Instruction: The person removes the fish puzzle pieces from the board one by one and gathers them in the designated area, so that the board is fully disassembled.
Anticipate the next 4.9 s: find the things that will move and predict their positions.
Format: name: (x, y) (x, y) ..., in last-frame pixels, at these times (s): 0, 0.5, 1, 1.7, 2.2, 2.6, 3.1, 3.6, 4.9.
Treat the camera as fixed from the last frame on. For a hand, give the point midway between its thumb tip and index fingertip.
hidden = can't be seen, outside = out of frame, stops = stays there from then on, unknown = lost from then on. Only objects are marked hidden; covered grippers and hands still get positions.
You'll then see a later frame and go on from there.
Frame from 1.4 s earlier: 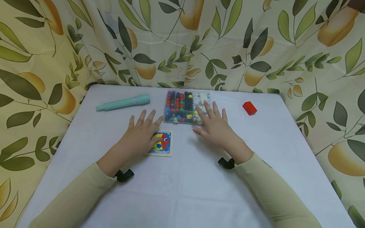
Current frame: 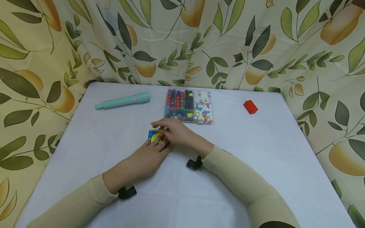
blue corner puzzle piece with yellow patch: (152, 134) (152, 134) (152, 134) (152, 134) (152, 135) (152, 134) (152, 134) (152, 134) (167, 129)
right hand: (162, 127) (160, 128) (160, 128) (161, 130) (160, 132) (160, 132) (160, 132) (159, 131) (174, 126)

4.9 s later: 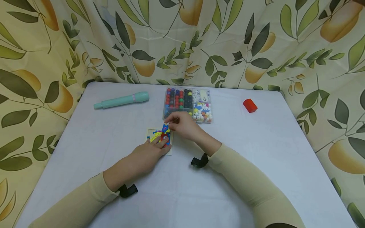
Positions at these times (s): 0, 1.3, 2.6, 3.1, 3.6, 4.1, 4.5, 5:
blue corner puzzle piece with yellow patch: (166, 128) (184, 135) hidden hidden hidden hidden hidden hidden
right hand: (174, 125) (190, 131) (182, 130) (168, 130) (164, 132) stops

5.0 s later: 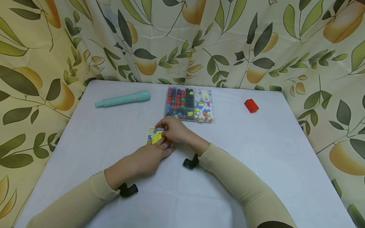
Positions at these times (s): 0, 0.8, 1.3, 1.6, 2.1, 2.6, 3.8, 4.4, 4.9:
yellow, red and blue edge puzzle piece: (159, 132) (158, 132) (167, 128) (182, 130) (197, 134) (201, 136) (200, 136) hidden hidden
right hand: (165, 131) (164, 129) (175, 125) (188, 126) (204, 131) (208, 134) (204, 132) (181, 132) (172, 136)

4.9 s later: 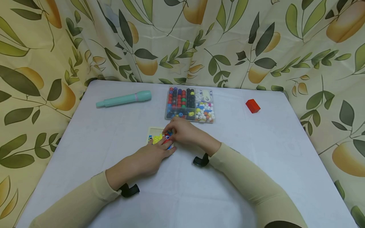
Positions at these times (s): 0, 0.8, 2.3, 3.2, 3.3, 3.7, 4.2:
blue and red corner puzzle piece: (169, 134) (169, 133) (168, 133) (193, 132) (197, 133) (211, 136) (218, 138)
right hand: (173, 136) (174, 137) (173, 130) (199, 128) (203, 129) (217, 133) (224, 135)

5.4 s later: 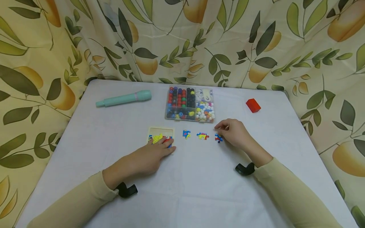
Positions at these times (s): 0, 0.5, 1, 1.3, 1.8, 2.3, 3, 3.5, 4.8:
yellow and black fish-tail puzzle piece: (152, 138) (152, 138) (152, 138) (152, 138) (152, 138) (152, 139) (152, 139) (154, 135) (188, 145)
left hand: (177, 152) (176, 149) (175, 158) stops
right hand: (223, 131) (207, 125) (179, 128) (165, 131) (160, 134) (161, 138) (159, 136) (161, 133) (196, 143)

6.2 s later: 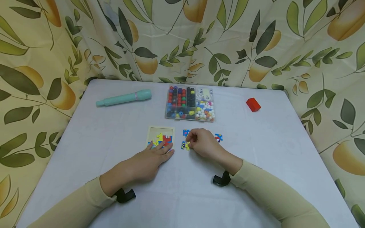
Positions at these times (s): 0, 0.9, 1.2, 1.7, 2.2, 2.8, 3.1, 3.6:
right hand: (194, 144) (194, 143) (189, 140) (170, 133) (166, 135) stops

